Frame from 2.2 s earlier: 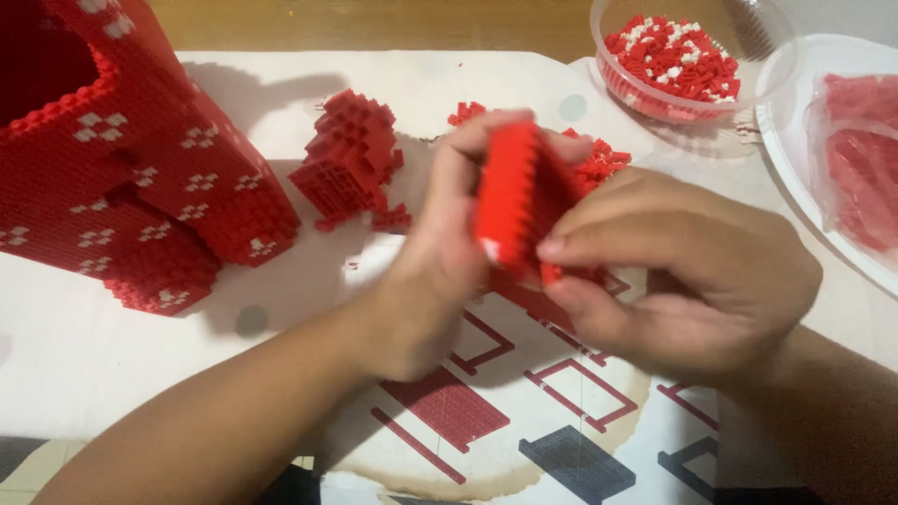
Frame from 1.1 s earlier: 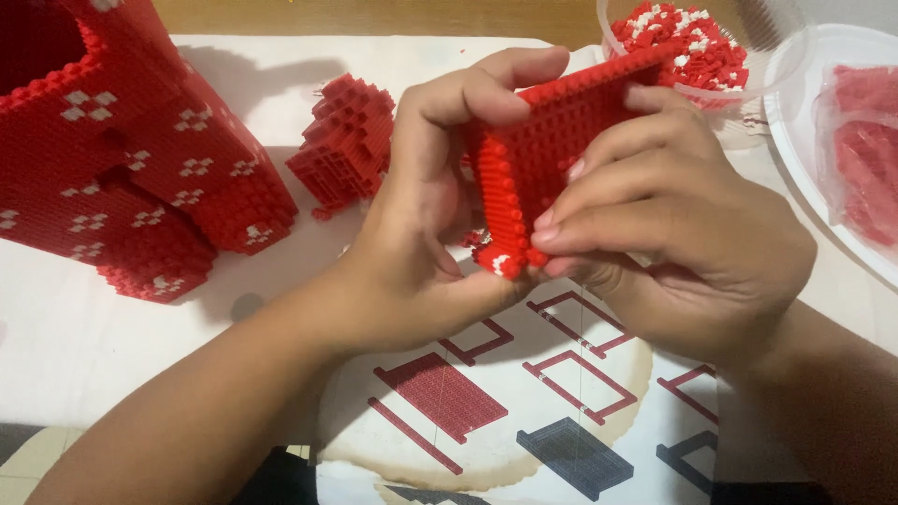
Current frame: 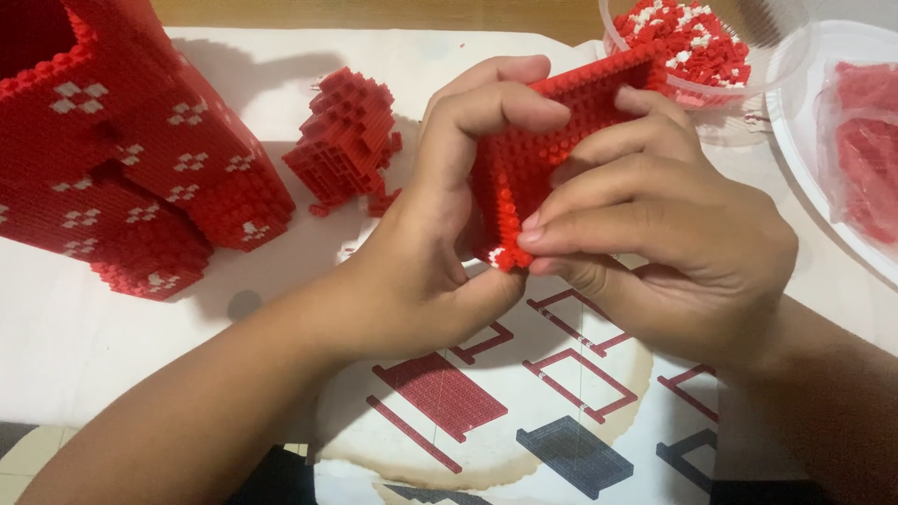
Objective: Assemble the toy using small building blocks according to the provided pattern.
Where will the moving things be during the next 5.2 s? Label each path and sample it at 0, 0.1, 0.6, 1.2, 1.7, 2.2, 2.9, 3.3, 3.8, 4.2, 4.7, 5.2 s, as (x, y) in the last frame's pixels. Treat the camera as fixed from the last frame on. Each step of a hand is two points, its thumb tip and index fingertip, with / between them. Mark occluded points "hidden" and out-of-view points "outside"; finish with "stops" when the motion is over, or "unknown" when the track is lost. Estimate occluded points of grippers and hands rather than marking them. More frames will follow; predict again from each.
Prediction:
red block tray with white accents: (547, 151) (548, 151) (557, 146) (595, 132) (613, 131) (626, 120) (630, 121) (629, 121) (622, 120) (615, 125) (593, 141) (554, 234)
small red brick: (523, 257) (524, 254) (537, 249) (556, 230) (547, 237) (553, 223) (553, 225) (550, 219) (547, 220) (542, 221) (587, 180) (588, 163)
left hand: (513, 248)/(548, 115) (490, 267)/(546, 112) (510, 259)/(534, 95) (538, 244)/(496, 5) (521, 228)/(578, 125) (525, 214)/(592, 142) (525, 216)/(587, 136) (531, 207)/(591, 121) (535, 206)/(585, 132) (532, 211)/(579, 127) (558, 239)/(544, 75) (517, 208)/(566, 129)
right hand: (538, 257)/(533, 247) (538, 252)/(533, 242) (554, 252)/(544, 238) (561, 238)/(564, 216) (559, 252)/(559, 227) (560, 237)/(566, 216) (559, 238)/(566, 214) (559, 230)/(561, 212) (557, 230)/(558, 224) (558, 224)/(568, 217) (567, 210)/(601, 162) (600, 224)/(609, 154)

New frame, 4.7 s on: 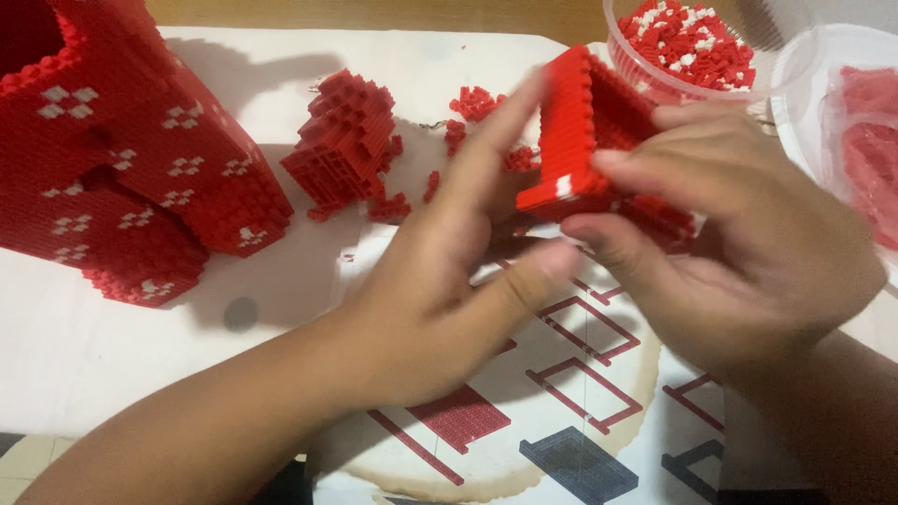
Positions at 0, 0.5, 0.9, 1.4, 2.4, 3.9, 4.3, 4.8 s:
red block tray with white accents: (600, 147) (560, 245) (530, 279) (547, 284) (499, 274) (449, 251) (467, 295) (447, 332)
small red brick: (593, 187) (596, 170) (578, 236) (600, 249) hidden hidden hidden hidden
left hand: (566, 249)/(550, 79) (524, 218)/(574, 136) (542, 265)/(579, 188) (574, 312)/(608, 180) (537, 243)/(541, 155) (410, 84)/(474, 130) (468, 159)/(491, 155) (465, 181)/(449, 177)
right hand: (572, 216)/(608, 168) (607, 231)/(616, 160) (586, 253)/(596, 216) (606, 255)/(600, 206) (643, 148)/(590, 191) (549, 191)/(540, 184) (568, 148)/(577, 133) (568, 145)/(575, 122)

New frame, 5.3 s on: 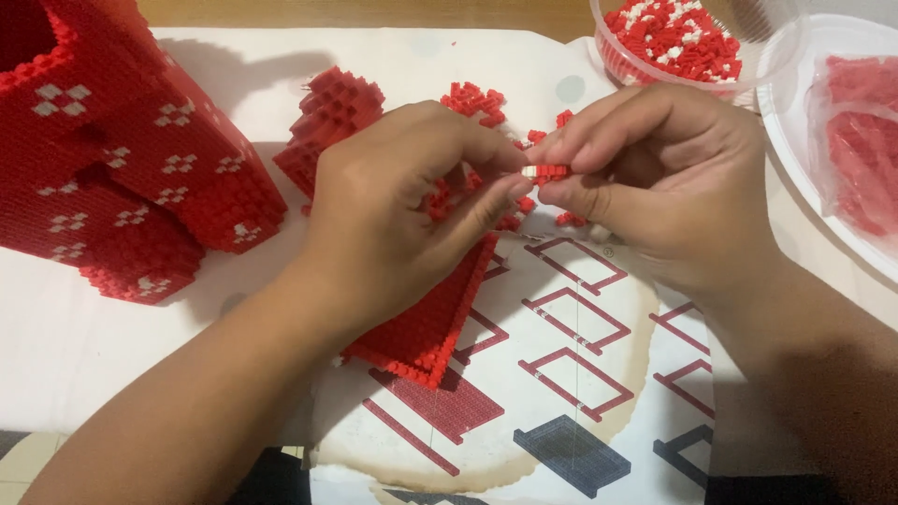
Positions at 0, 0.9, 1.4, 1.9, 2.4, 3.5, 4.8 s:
short red brick strip with white tip: (546, 171) (551, 182) (536, 171) (536, 176) (563, 203) (594, 108) hidden
left hand: (529, 179)/(514, 169) (545, 202)/(530, 177) (526, 174)/(514, 171) (524, 173)/(508, 180) (551, 209)/(519, 209) (484, 123)/(472, 146) (462, 145)/(468, 138)
right hand: (544, 194)/(584, 164) (551, 183)/(643, 194) (535, 190)/(541, 160) (541, 187)/(544, 176) (566, 213)/(569, 184) (588, 98)/(601, 93) (550, 205)/(548, 192)

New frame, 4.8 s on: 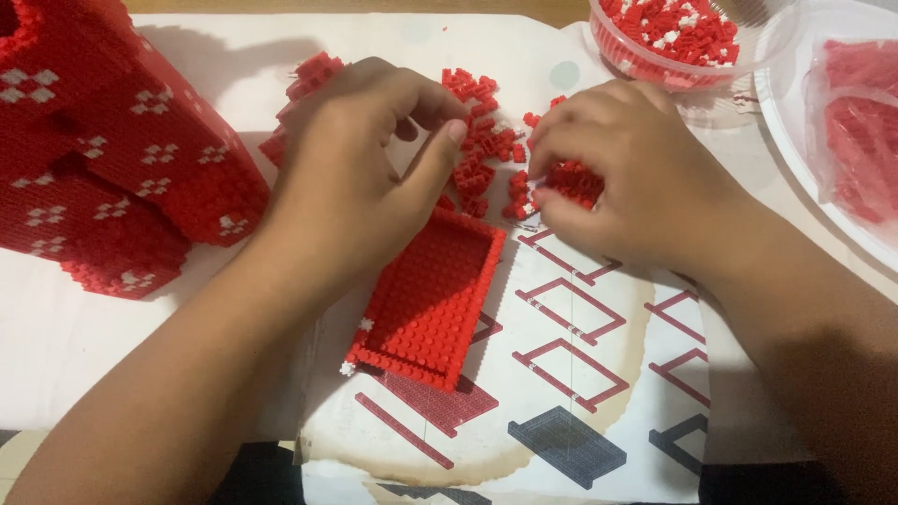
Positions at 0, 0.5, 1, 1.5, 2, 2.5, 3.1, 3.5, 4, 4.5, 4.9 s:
red block tray with white accents: (429, 295) (429, 295) (429, 295) (429, 295) (429, 295) (429, 295) (429, 295) (416, 319) (514, 251) (517, 136) (518, 137)
small red brick: hidden hidden (505, 140) (514, 141) (538, 167) hidden hidden hidden hidden hidden hidden
tiny white brick: hidden (520, 153) (522, 144) (529, 140) (559, 161) (577, 130) (620, 52) (584, 94) (537, 148) (487, 205) (505, 219)
left hand: (452, 130)/(458, 123) (473, 143)/(479, 131) (477, 145)/(484, 136) (507, 156)/(503, 127) (531, 185)/(524, 162) (542, 190)/(541, 183) (483, 253)/(500, 211) (475, 271)/(457, 238) (473, 162)/(463, 133) (459, 112)/(499, 136) (467, 122)/(503, 140)
right hand: (544, 193)/(541, 179) (540, 152)/(516, 111) (524, 138)/(517, 132) (525, 157)/(534, 115) (552, 162)/(564, 147) (573, 129)/(592, 123) (624, 59)/(625, 43) (669, 9)/(651, 10) outside/(676, 12) (503, 226)/(503, 198) (494, 229)/(490, 199)

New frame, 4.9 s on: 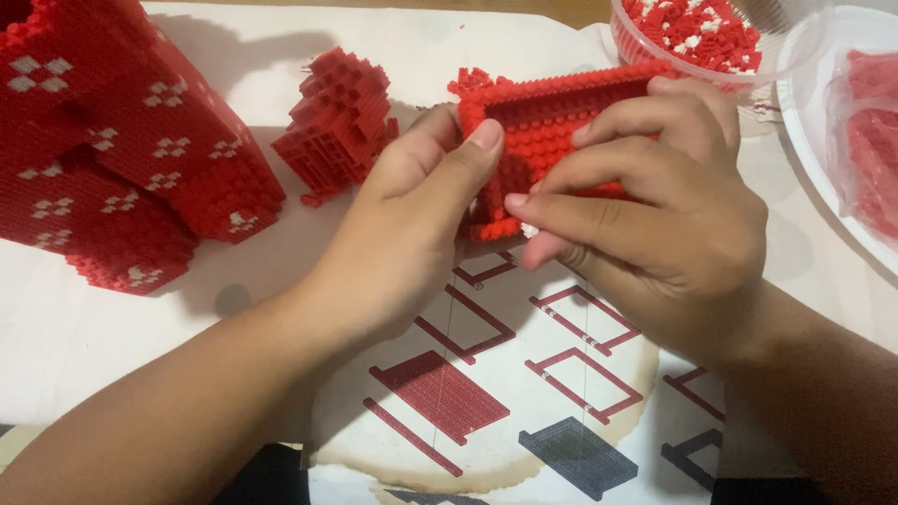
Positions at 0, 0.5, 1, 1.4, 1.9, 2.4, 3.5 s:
red block tray with white accents: (554, 147) (545, 140) (542, 136) (546, 133) (547, 131) (558, 116) (554, 122)
tiny white brick: (529, 229) (529, 212) stops
left hand: (494, 128)/(529, 147) (481, 116)/(514, 141) (490, 126)/(523, 163) (483, 124)/(523, 135) (482, 122)/(518, 135) (480, 125)/(512, 121) (490, 132)/(516, 124)
right hand: (517, 238)/(514, 208) (529, 211)/(508, 185) (537, 195)/(513, 192) (524, 201)/(503, 176) (526, 207)/(521, 188) (527, 211)/(536, 202) (520, 212)/(529, 203)

